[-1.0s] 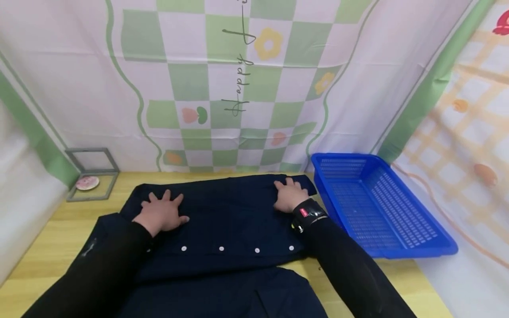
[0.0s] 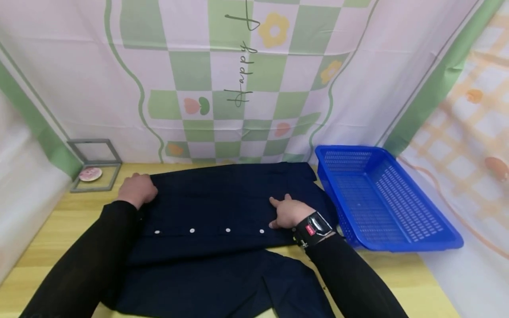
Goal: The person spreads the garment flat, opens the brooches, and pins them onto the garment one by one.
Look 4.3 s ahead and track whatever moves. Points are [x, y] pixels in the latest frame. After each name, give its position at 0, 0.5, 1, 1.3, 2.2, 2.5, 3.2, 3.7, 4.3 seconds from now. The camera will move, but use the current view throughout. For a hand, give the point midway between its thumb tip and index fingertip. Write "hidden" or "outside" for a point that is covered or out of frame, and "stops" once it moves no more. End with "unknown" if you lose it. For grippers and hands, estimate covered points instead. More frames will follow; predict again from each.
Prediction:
left hand: [162, 185] [172, 200] [129, 277] [119, 266] [118, 251] [155, 257] [156, 245] [154, 246] [151, 245]
right hand: [281, 211] [293, 227] [318, 302] [314, 305] [348, 278] [330, 245] [325, 207] [326, 188] [324, 194]

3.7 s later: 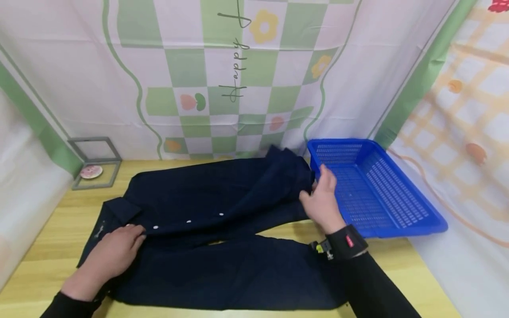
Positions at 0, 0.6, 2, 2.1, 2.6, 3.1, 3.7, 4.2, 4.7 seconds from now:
left hand: [157, 238] [153, 237] [154, 244] [152, 246] [158, 273] [161, 286] [168, 282] stops
right hand: [319, 179] [317, 184] [340, 186] [341, 194] [340, 272] [325, 253] [305, 186] [320, 174] [310, 204]

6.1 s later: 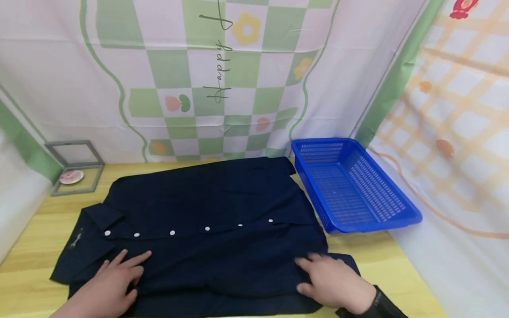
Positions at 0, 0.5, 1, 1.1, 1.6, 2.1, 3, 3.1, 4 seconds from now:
left hand: [148, 291] [147, 290] [149, 289] [150, 289] [151, 289] [137, 283] unknown
right hand: [307, 272] [321, 265] [326, 256] [326, 256] [339, 275] [330, 291] [331, 283] [328, 285] [333, 265]

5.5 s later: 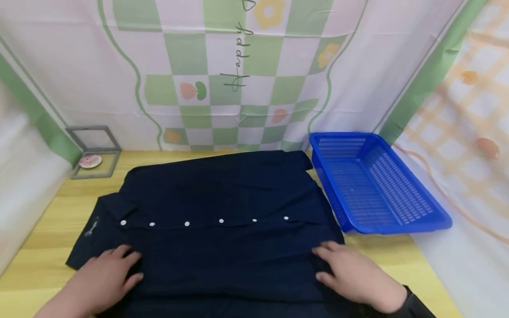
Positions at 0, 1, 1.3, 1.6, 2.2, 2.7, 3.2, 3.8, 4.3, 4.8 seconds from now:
right hand: [321, 265] [286, 174] [289, 169] [292, 169] [292, 168] [281, 172] [295, 227] [312, 261] [323, 291] [346, 273]

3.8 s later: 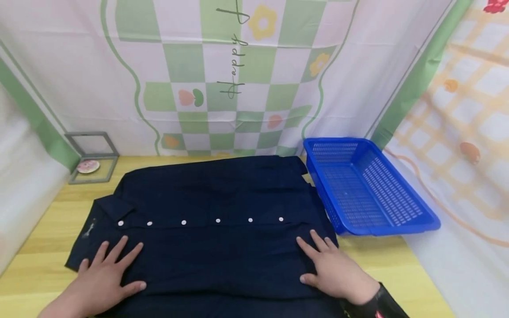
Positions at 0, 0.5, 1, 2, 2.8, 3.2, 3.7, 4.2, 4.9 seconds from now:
left hand: [155, 263] [144, 276] [142, 279] [120, 282] [144, 311] [145, 284] [172, 237] [163, 227] [160, 224]
right hand: [307, 262] [317, 292] [339, 273] [346, 291] [323, 311] [315, 284] [279, 222] [281, 211] [273, 215]

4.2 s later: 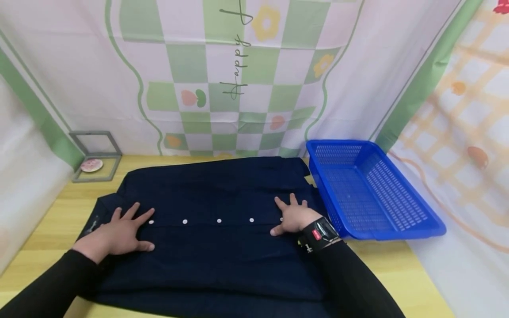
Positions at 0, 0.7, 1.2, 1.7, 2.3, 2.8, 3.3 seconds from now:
navy button-up shirt: [212, 228] [210, 225] [204, 224] [198, 222] stops
left hand: [164, 228] [161, 224] [156, 222] [152, 229] [173, 283] [162, 299] [135, 274]
right hand: [283, 213] [274, 217] [268, 217] [306, 227] [318, 276] [324, 276] [325, 267]

